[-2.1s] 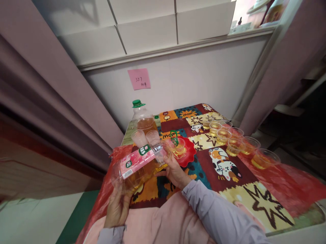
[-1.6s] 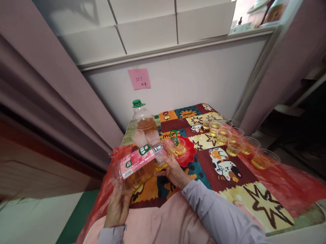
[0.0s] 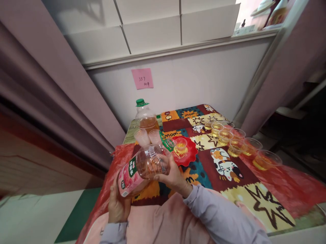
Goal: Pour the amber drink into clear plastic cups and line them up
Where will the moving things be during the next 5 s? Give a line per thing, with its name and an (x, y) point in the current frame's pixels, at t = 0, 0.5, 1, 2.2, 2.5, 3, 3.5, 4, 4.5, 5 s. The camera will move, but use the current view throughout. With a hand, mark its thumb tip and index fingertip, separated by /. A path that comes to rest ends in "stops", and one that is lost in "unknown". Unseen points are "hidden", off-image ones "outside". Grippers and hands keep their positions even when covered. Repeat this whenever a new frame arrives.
large drink bottle with pink label: (143, 168) (142, 169) (140, 169) (137, 169) (137, 168) (137, 167) (136, 166) (136, 166) (137, 168) (139, 167)
clear plastic cup: (181, 146) (181, 146) (181, 146) (179, 146) (180, 144) (238, 151) (249, 159) (250, 158) (241, 168) (241, 168)
left hand: (112, 182)/(122, 170) (127, 191)/(118, 169) (135, 194)/(119, 172) (133, 191)/(118, 173) (132, 190)/(118, 173) (131, 189)/(118, 171) (132, 187)/(118, 171) (132, 188)/(117, 171) (132, 190)/(118, 172) (133, 192)/(118, 173)
right hand: (153, 178)/(159, 151) (152, 180)/(158, 154) (150, 181)/(158, 150) (177, 147)/(181, 137) (177, 145)/(180, 133) (229, 151)/(237, 134) (244, 159)/(251, 144) (244, 160)/(251, 147) (187, 145)/(186, 136) (156, 140)/(154, 138)

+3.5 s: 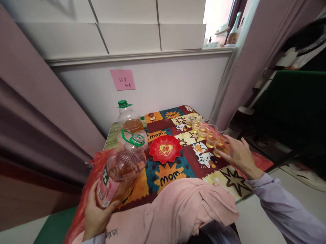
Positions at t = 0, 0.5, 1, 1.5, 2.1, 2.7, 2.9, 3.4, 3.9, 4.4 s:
clear plastic cup: hidden hidden hidden hidden (142, 139) (160, 134) (165, 145) stops
right hand: (218, 149)/(222, 136) (218, 150)/(223, 139) (172, 141)/(170, 134) (142, 141)/(139, 140) (143, 140)/(143, 142) (162, 136)/(162, 137) (167, 146)/(168, 149) (167, 148)/(166, 150) (166, 146)/(167, 134) (161, 148)/(165, 133)

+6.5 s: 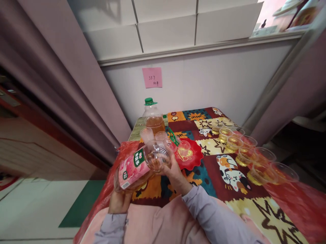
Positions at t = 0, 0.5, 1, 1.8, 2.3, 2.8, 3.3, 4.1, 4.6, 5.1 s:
right hand: (159, 167)/(165, 146) (160, 162)/(168, 145) (162, 161)/(167, 146) (166, 158)/(168, 146) (166, 158)/(169, 145) stops

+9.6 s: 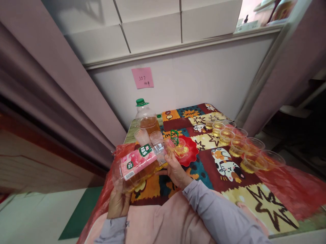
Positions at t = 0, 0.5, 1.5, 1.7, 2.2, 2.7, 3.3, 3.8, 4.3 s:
large drink bottle with pink label: (144, 164) (144, 164) (144, 164) (144, 165) (144, 165) (139, 167) stops
clear plastic cup: (181, 146) (181, 146) (181, 146) (181, 146) (181, 146) (181, 146) (179, 146) (179, 146) (192, 122)
right hand: (164, 154)/(164, 144) (164, 154)/(164, 144) (164, 154)/(164, 145) (163, 155)/(164, 147) (157, 165)/(164, 144) (140, 180)/(155, 147) (177, 147)/(177, 134) (176, 148)/(177, 139) (190, 122)/(192, 110)

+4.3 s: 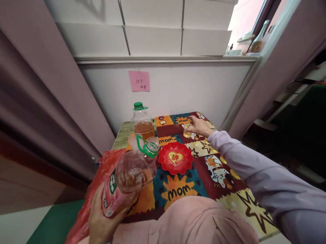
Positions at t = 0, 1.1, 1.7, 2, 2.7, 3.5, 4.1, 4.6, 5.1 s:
clear plastic cup: (188, 129) (191, 129) (194, 134) stops
clear plastic cup: (134, 142) (134, 142) (134, 142) hidden hidden (175, 153) stops
right hand: (186, 130)/(188, 118) (187, 128)/(189, 122) (146, 145)/(142, 140) unknown

